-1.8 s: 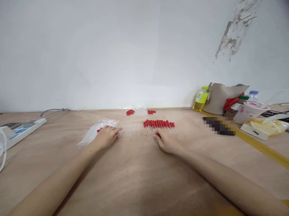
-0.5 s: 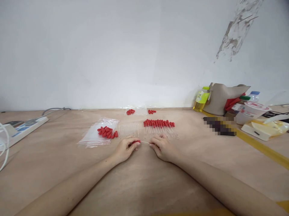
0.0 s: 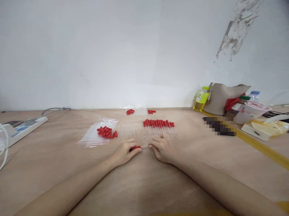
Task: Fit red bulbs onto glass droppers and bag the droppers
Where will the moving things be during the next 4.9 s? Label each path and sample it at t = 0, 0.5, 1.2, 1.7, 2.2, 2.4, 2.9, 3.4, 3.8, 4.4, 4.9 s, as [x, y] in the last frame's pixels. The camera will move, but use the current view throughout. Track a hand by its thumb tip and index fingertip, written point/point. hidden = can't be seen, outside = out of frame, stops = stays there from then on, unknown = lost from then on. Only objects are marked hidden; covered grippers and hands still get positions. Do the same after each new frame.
red rubber bulb: [136, 148] [138, 144] [143, 122] stops
clear glass dropper: [146, 146] [147, 147] [144, 130] hidden hidden hidden hidden hidden hidden hidden hidden
red rubber bulb: hidden hidden hidden hidden hidden hidden [120, 128] [136, 141] [136, 141] [137, 144] [136, 146]
clear glass dropper: hidden hidden hidden hidden hidden [149, 125] [156, 133] [147, 138] [146, 141] [147, 143] [146, 145]
left hand: [141, 149]/[142, 150] [140, 146]/[140, 142] [137, 146]/[134, 149] [138, 147]/[134, 149] [119, 134]/[116, 132] [117, 135]/[116, 133] [123, 131]/[123, 128] [138, 142]/[139, 142] [138, 143]/[140, 142] [140, 145]/[141, 145] [140, 147]/[141, 147]
right hand: [151, 145]/[149, 148] [150, 146]/[151, 149] [143, 128]/[144, 127] [138, 128]/[141, 128] [140, 127]/[142, 128] [152, 126]/[151, 125] [157, 135]/[155, 136] [154, 140]/[152, 141] [152, 141]/[151, 143] [152, 142]/[152, 145] [150, 145]/[152, 150]

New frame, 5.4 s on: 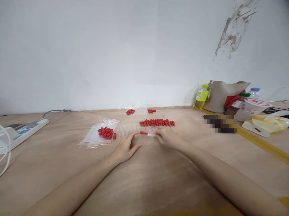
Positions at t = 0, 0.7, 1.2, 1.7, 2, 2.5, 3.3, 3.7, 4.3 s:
red rubber bulb: [144, 133] [152, 123] hidden hidden hidden hidden hidden hidden hidden
clear glass dropper: [152, 136] [155, 130] hidden hidden hidden hidden hidden hidden hidden
red rubber bulb: hidden hidden hidden hidden [116, 131] [117, 129] [114, 129] [136, 139] [140, 141]
clear glass dropper: hidden hidden hidden hidden hidden [141, 129] [152, 137] [152, 136] [149, 141]
pile of red rubber bulbs: [107, 133] [107, 133] [107, 133] [114, 133] [116, 133] [120, 133] [118, 134] stops
left hand: [140, 145]/[141, 136] [140, 146]/[140, 148] [125, 130]/[123, 131] unknown
right hand: [154, 138]/[156, 142] [151, 126]/[155, 129] [140, 129]/[142, 130] [136, 129]/[137, 128] [138, 131]/[139, 128] [142, 133]/[144, 134] [158, 140]/[151, 138] [158, 140]/[152, 137] [154, 143]/[149, 142]

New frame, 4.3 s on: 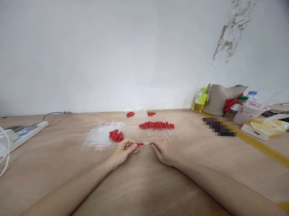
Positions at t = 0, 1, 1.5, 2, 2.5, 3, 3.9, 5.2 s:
red rubber bulb: [140, 144] [137, 147] [137, 152] [136, 152] [166, 120] [167, 124] hidden hidden
clear glass dropper: [149, 143] [146, 148] [146, 151] [146, 151] [170, 129] [170, 132] hidden hidden
left hand: [138, 145]/[136, 145] [141, 149]/[142, 149] [142, 154]/[143, 155] [143, 154]/[142, 155] [141, 154]/[141, 149] [141, 155]/[142, 152] [141, 153]/[135, 156] [137, 150]/[138, 150]
right hand: [153, 146]/[148, 145] [150, 150]/[145, 150] [152, 151]/[149, 154] [149, 152]/[148, 154] [166, 128]/[167, 130] [164, 129]/[166, 132] [140, 129]/[142, 129] [162, 140]/[158, 138]

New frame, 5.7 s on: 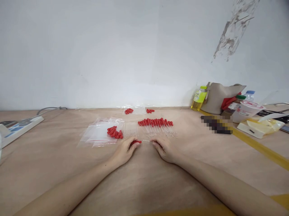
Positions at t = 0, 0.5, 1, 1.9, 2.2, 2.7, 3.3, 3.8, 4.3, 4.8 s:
red rubber bulb: [137, 142] [139, 146] [138, 149] [159, 122] [162, 120] hidden hidden hidden hidden hidden
clear glass dropper: [149, 141] [148, 146] [147, 148] [163, 129] [164, 128] hidden hidden hidden hidden hidden
red rubber bulb: hidden hidden hidden hidden hidden hidden [117, 134] [135, 142] stops
clear glass dropper: hidden hidden hidden hidden hidden hidden hidden [144, 129] [147, 143] [147, 142]
left hand: [139, 143]/[140, 144] [140, 146]/[143, 148] [142, 150]/[143, 151] [136, 144]/[135, 145] [137, 148]/[131, 152] [133, 145]/[132, 147] [121, 133]/[117, 135] [131, 143]/[132, 143] [138, 144]/[139, 145] [138, 143]/[139, 143]
right hand: [155, 143]/[151, 142] [153, 146]/[150, 147] [151, 147]/[151, 152] [161, 128]/[162, 132] [163, 125]/[164, 129] [152, 127]/[153, 129] [137, 129]/[139, 128] [146, 133]/[145, 132] [153, 144]/[151, 145] [152, 144]/[151, 146]

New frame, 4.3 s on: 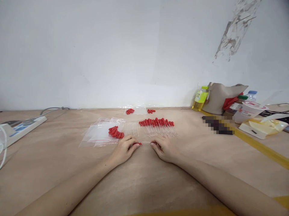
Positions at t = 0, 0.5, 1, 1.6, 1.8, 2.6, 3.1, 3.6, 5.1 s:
red rubber bulb: [138, 143] [138, 141] [138, 147] [137, 150] [137, 150] [163, 118] [163, 121] hidden hidden
clear glass dropper: [148, 143] [148, 142] [147, 146] [147, 150] [146, 150] [166, 126] [166, 128] hidden hidden
left hand: [139, 144]/[140, 145] [139, 143]/[140, 142] [141, 147]/[143, 149] [143, 152]/[143, 153] [143, 151]/[143, 152] [136, 144]/[130, 148] [136, 145]/[131, 148] [131, 138]/[128, 141] [138, 147]/[137, 146]
right hand: [154, 144]/[152, 145] [153, 144]/[152, 146] [153, 147]/[151, 149] [150, 149]/[152, 154] [150, 149]/[151, 154] [165, 122]/[165, 122] [163, 124]/[164, 125] [146, 129]/[147, 131] [157, 141]/[155, 142]

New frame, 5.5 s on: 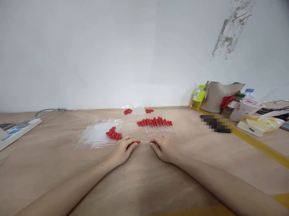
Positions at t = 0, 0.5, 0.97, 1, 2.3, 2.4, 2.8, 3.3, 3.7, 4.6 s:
red rubber bulb: [136, 142] [137, 146] [137, 151] [137, 151] [152, 122] [152, 122] hidden hidden hidden hidden
clear glass dropper: [146, 142] [145, 146] [146, 149] [145, 149] [154, 129] hidden hidden hidden hidden hidden
red rubber bulb: hidden hidden hidden hidden hidden hidden [109, 130] [109, 131] [128, 132] [137, 143]
clear glass dropper: hidden hidden hidden hidden hidden hidden hidden hidden [144, 126] [147, 144]
left hand: [137, 143]/[139, 143] [140, 147]/[140, 152] [141, 152]/[142, 155] [141, 152]/[142, 155] [136, 147]/[136, 147] [136, 147]/[137, 147] [116, 128]/[115, 130] [112, 127]/[108, 132] [126, 134]/[125, 135] [139, 144]/[140, 145]
right hand: [152, 144]/[151, 146] [150, 146]/[148, 149] [150, 148]/[152, 152] [150, 148]/[152, 153] [149, 125]/[154, 127] [147, 125]/[151, 127] [134, 129]/[136, 126] [135, 131]/[135, 128] [147, 132]/[145, 133] [152, 147]/[150, 148]

